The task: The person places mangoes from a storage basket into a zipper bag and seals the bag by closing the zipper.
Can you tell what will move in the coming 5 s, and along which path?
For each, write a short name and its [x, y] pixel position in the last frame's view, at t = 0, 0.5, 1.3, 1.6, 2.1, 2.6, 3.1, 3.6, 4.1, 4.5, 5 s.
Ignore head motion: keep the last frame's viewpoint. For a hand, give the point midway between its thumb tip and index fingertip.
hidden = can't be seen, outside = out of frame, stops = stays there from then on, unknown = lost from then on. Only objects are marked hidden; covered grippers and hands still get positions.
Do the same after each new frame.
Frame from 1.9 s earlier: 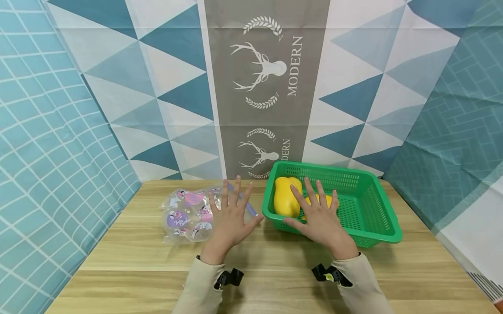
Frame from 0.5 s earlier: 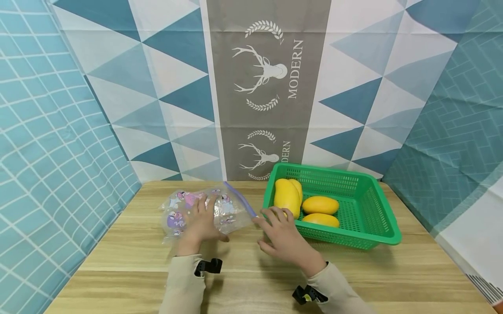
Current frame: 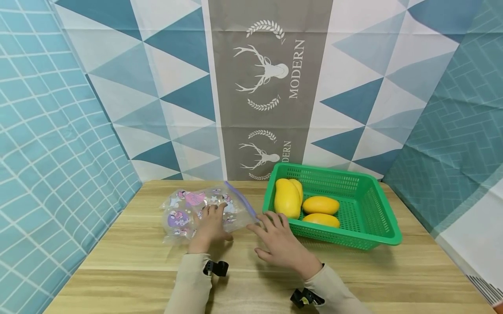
clear zipper bag with purple seal: [209, 211] [208, 209] [207, 197] [214, 196] [223, 196] [236, 197] [242, 198] [243, 198] [245, 200] [249, 207] [251, 215]
left hand: [224, 222] [220, 223] [211, 200] [209, 196] [210, 194] [219, 197] [223, 199] [219, 201] [220, 209] [230, 219] [247, 231]
right hand: [246, 240] [247, 241] [253, 230] [261, 220] [276, 206] [280, 200] [283, 197] [283, 201] stops

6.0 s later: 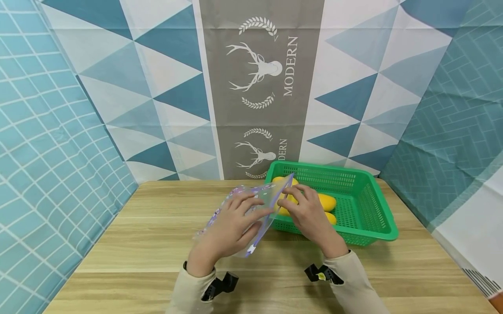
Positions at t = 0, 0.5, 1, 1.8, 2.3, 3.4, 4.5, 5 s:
left hand: [261, 219] [262, 222] [257, 221] [234, 211] [223, 209] [214, 203] [215, 198] [219, 200]

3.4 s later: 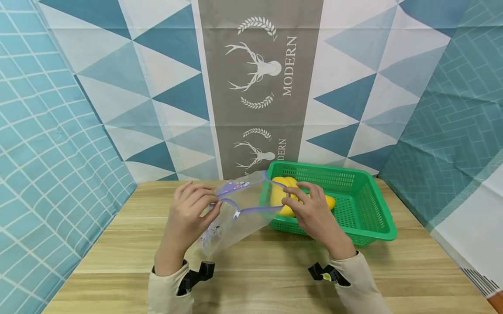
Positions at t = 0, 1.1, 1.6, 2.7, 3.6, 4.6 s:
clear zipper bag with purple seal: [237, 215] [238, 214] [239, 213] [231, 210] [225, 209] [225, 210]
left hand: [213, 203] [215, 198] [219, 200] [207, 197] [200, 198] [201, 200]

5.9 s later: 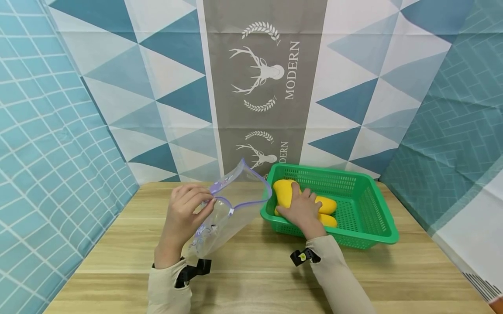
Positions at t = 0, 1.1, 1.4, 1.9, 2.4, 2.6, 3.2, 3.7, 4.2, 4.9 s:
clear zipper bag with purple seal: [229, 211] [229, 211] [229, 211] [230, 211] [232, 211] [232, 212] [233, 212] [232, 212] [235, 215] [237, 220]
yellow mango: [287, 195] [289, 194] [292, 191] [298, 187] [300, 185] [300, 185] [299, 187] [296, 190] [292, 195] [285, 201]
left hand: [208, 201] [208, 201] [209, 201] [210, 202] [213, 203] [214, 202] [215, 203] [215, 203] [220, 205] [226, 207]
right hand: [282, 196] [289, 195] [293, 193] [298, 191] [302, 189] [303, 189] [302, 192] [299, 196] [294, 201] [286, 208]

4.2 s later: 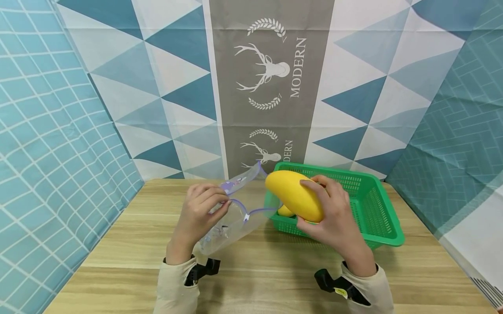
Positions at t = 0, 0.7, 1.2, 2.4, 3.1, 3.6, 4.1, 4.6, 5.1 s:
clear zipper bag with purple seal: [238, 214] [240, 218] [240, 221] stops
yellow mango: [296, 195] [288, 201] [283, 209] [276, 224] [280, 216] [275, 218] [271, 220] [243, 225] [239, 226]
left hand: [223, 203] [229, 205] [233, 208] [241, 213] [241, 214] [244, 212] [240, 207] [237, 204] [227, 197]
right hand: [298, 201] [289, 208] [283, 216] [271, 231] [273, 220] [265, 223] [261, 225] [264, 222] [270, 217]

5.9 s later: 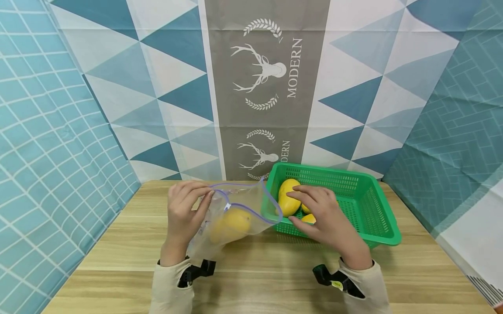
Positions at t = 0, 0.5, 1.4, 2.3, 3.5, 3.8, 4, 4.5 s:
right hand: [285, 209] [296, 205] [298, 202] [297, 202] [300, 199] [299, 200] [298, 201] [299, 196]

